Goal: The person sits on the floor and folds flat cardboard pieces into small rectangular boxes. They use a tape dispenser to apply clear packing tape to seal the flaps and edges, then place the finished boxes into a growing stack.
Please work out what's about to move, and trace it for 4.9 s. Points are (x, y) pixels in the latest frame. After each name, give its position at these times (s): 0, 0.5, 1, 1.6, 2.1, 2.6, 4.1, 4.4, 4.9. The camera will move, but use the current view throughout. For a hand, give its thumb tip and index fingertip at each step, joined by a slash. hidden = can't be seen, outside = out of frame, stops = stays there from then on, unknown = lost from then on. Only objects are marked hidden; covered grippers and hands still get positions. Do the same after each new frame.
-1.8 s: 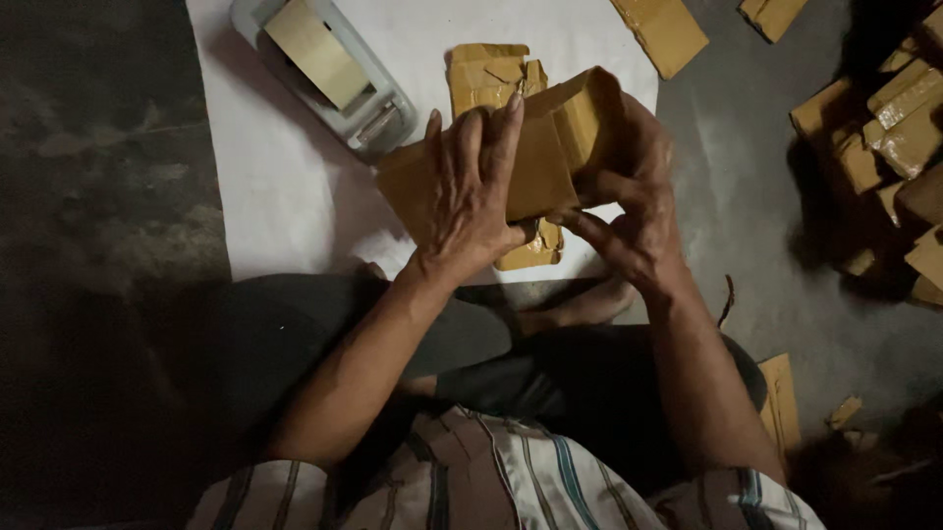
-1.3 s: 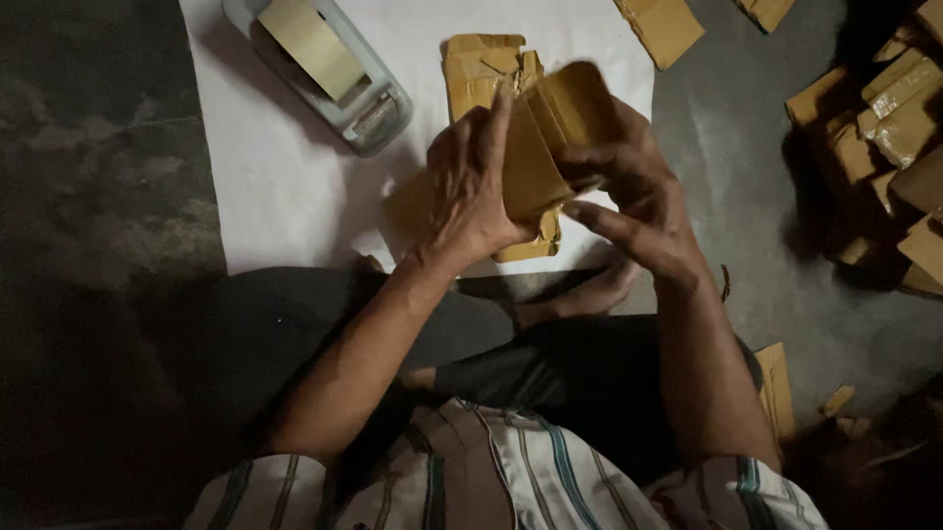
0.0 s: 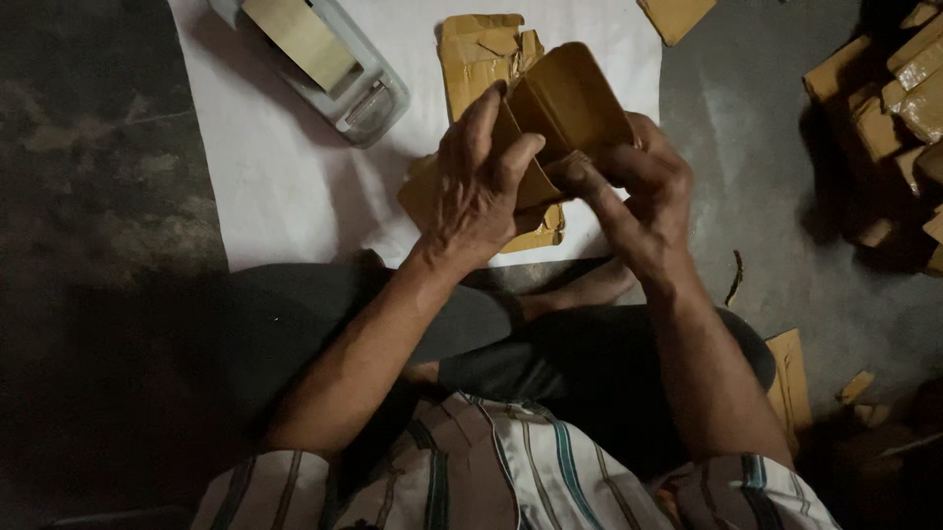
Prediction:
brown cardboard box: (516, 144) (517, 147) (496, 154) (572, 62) (483, 144) (458, 155) (478, 164) (485, 157) (503, 169)
left hand: (546, 182)/(531, 134) (539, 169)/(544, 147) (548, 204)/(547, 134) (535, 173)/(462, 106) (499, 192)/(399, 49) (477, 178)/(475, 78) (514, 198)/(458, 74) (510, 206)/(457, 75) (537, 221)/(502, 95)
right hand: (577, 173)/(576, 159) (577, 168)/(622, 129) (585, 160)/(594, 118) (663, 163)/(664, 157) (510, 234)/(508, 218) (588, 164)/(599, 144) (557, 159)/(559, 135) (565, 154)/(575, 119) (569, 159)/(588, 113)

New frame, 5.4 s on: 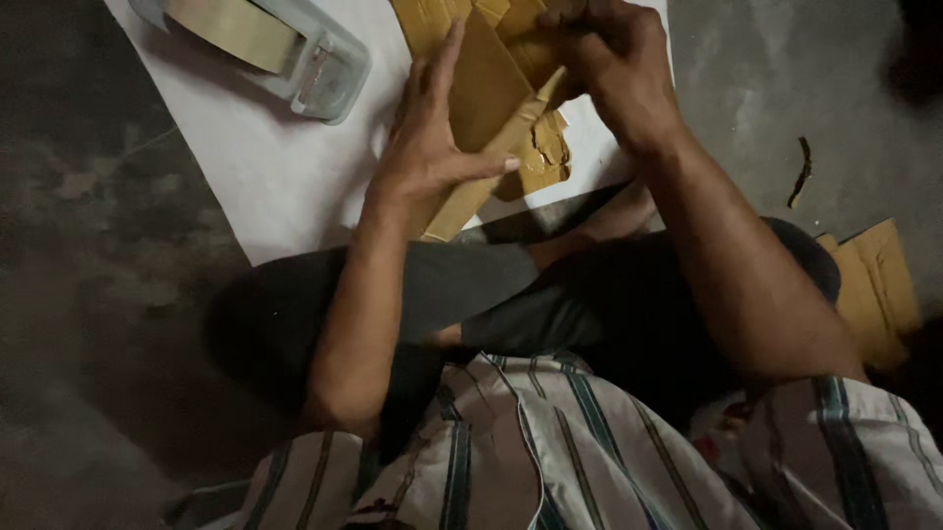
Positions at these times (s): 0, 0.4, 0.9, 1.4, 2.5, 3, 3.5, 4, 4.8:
brown cardboard box: (480, 110) (490, 110) (457, 108) (423, 112) (459, 102) (452, 64) (428, 77) (452, 89) (477, 111)
left hand: (512, 171)/(453, 20) (508, 187)/(461, 36) (483, 142)/(443, 28) (448, 119)/(452, 78) (471, 134)/(415, 7) (490, 146)/(379, 18) (522, 124)/(355, 2) (506, 171)/(403, 13) (510, 171)/(430, 13)
right hand: (572, 38)/(546, 17) (572, 45)/(561, 12) (546, 46)/(519, 18) (458, 170)/(466, 156) (480, 167)/(473, 158) (534, 64)/(536, 12) (491, 97)/(498, 26) (520, 113)/(509, 38) (544, 86)/(554, 10)

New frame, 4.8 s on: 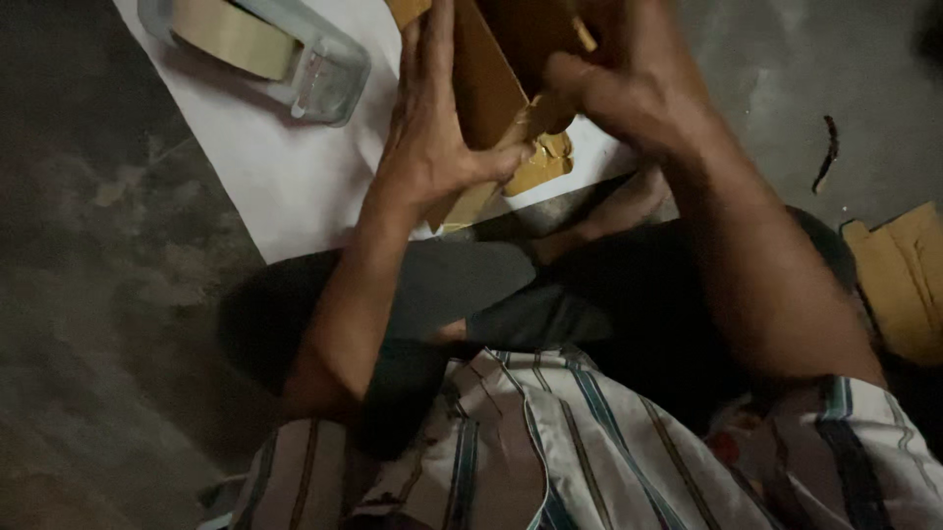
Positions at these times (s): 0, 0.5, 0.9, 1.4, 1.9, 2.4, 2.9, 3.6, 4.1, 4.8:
brown cardboard box: (486, 96) (490, 101) (492, 104) (482, 79) (453, 49) (458, 60) (449, 89) (432, 91) (432, 98) (417, 118)
left hand: (520, 157)/outside (517, 167)/(438, 3) (521, 169)/(443, 4) (509, 162)/outside (506, 139)/outside (520, 154)/outside (507, 166)/outside (510, 164)/(446, 5) (503, 160)/(434, 6) (490, 141)/outside
right hand: (557, 67)/outside (544, 83)/(534, 23) (552, 85)/(541, 25) (550, 58)/(552, 14) (562, 48)/outside (518, 55)/(525, 14) (520, 44)/outside (530, 10)/outside (525, 9)/outside (496, 49)/(484, 1)

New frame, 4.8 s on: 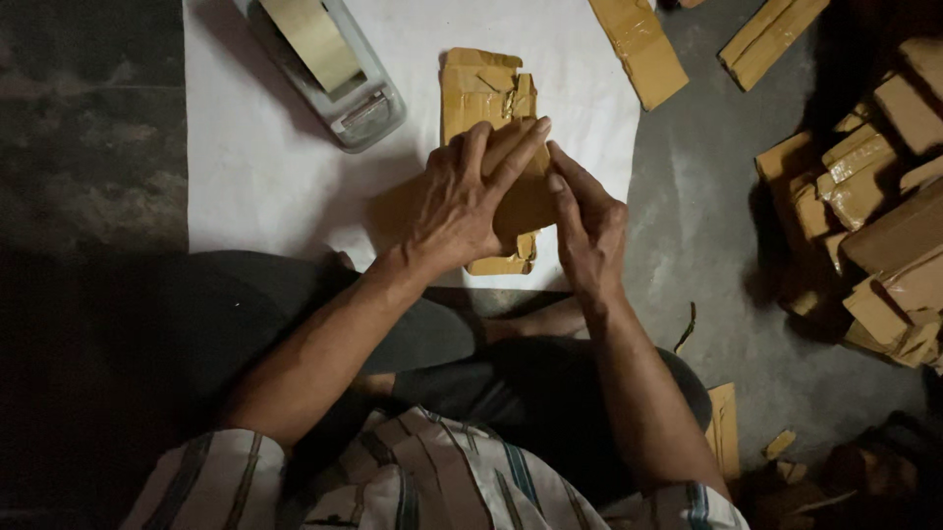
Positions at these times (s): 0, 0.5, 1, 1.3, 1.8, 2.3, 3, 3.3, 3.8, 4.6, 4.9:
brown cardboard box: (469, 194) (496, 189) (510, 181) (518, 179) (518, 179) (505, 184) (498, 193) (496, 192) (480, 201) stops
left hand: (500, 235)/(539, 128) (516, 239)/(505, 96) (524, 253)/(539, 130) (525, 245)/(522, 110) (529, 251)/(525, 109) (518, 251)/(523, 114) (527, 262)/(535, 131) (525, 255)/(528, 129) (515, 244)/(528, 134) (505, 213)/(525, 128) (507, 219)/(518, 116)
right hand: (559, 181)/(558, 147) (587, 196)/(580, 172) (614, 171)/(608, 157) (617, 188)/(601, 160) (580, 191)/(601, 160) (578, 198)/(590, 143) (582, 185)/(580, 146) (579, 186)/(586, 146) (576, 189)/(581, 168) (529, 199)/(552, 135) (535, 196)/(585, 123)

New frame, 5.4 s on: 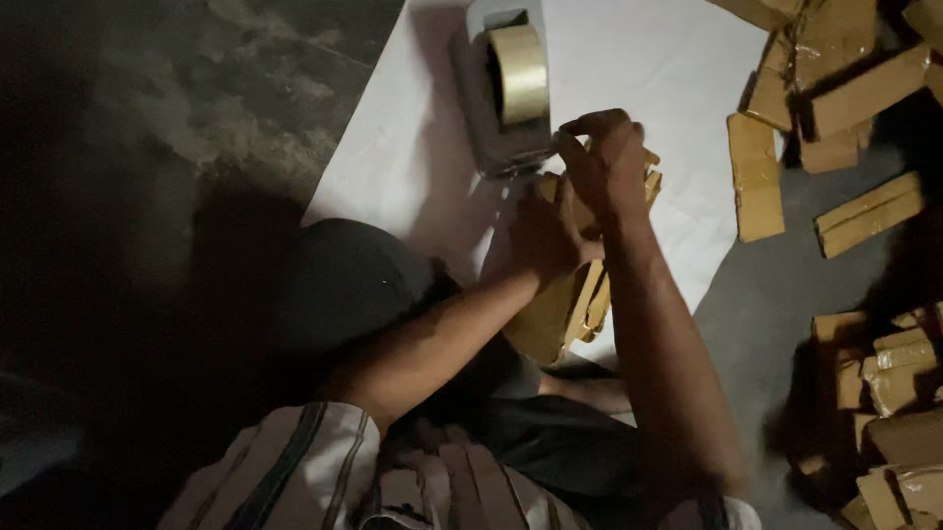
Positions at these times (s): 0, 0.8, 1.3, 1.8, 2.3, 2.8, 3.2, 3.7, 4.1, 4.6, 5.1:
brown cardboard box: (553, 272) (545, 239) (520, 256) (506, 265) (520, 277) (585, 240) (610, 243) (614, 245) (610, 245) (607, 242) (633, 254)
strip of clear tape: hidden (522, 111) (526, 148) (521, 170) (602, 203) (715, 249) (707, 268) (698, 264) hidden hidden hidden
left hand: (615, 241)/(568, 170) (598, 212)/(590, 195) (577, 207)/(550, 184) (575, 218)/(537, 179) (590, 285)/(586, 218) (615, 252)/(668, 192) (633, 240)/(697, 221) (672, 282)/(703, 224) (667, 277)/(707, 233) (658, 249)/(700, 236) (653, 318)/(715, 263)
right hand: (561, 135)/(566, 130) (534, 113)/(541, 139) (534, 128)/(573, 114) (526, 165)/(534, 163) (533, 199)/(543, 195) (724, 262)/(748, 238) (731, 271)/(734, 268) (711, 248)/(734, 250) (685, 240)/(791, 229) (682, 246)/(827, 242) (763, 269)/(729, 270)

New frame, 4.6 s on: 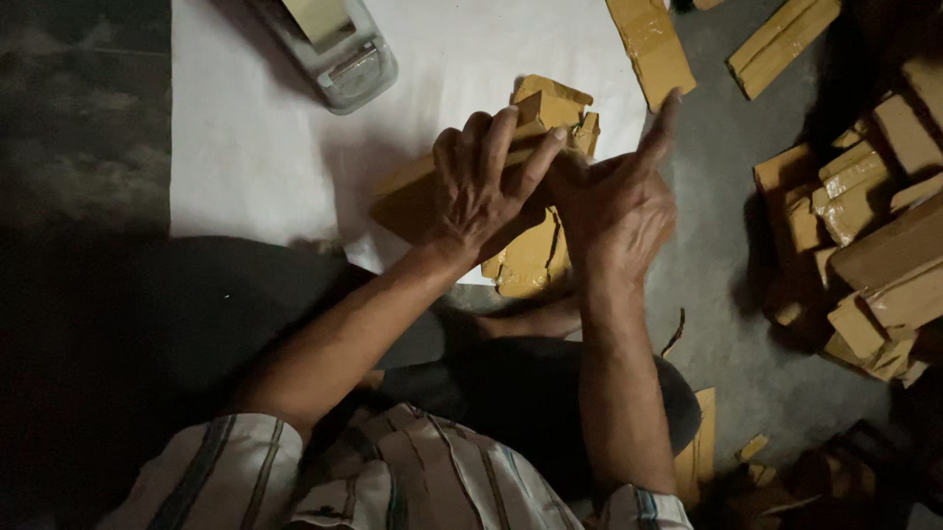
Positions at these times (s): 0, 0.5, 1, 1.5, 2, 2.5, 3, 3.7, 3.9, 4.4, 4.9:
brown cardboard box: (474, 177) (506, 180) (479, 173) (468, 181) (468, 189) (464, 190) (470, 181) (496, 186) (497, 192) (509, 200) (524, 171)
left hand: (539, 166)/(556, 141) (559, 239)/(572, 167) (517, 196)/(533, 107) (501, 191)/(517, 181) (512, 194)/(545, 164) (492, 186)/(537, 116) (523, 172)/(534, 108) (552, 209)/(580, 151) (563, 241)/(590, 169) (565, 269)/(592, 157) (553, 209)/(521, 78)
right hand: (555, 156)/(686, 106) (642, 154)/(625, 164) (636, 175)/(631, 167) (598, 196)/(598, 132) (567, 181)/(564, 71) (633, 152)/(654, 128) (549, 179)/(559, 133) (558, 163)/(588, 119) (565, 179)/(586, 184) (610, 157)/(566, 159) (638, 165)/(586, 141)

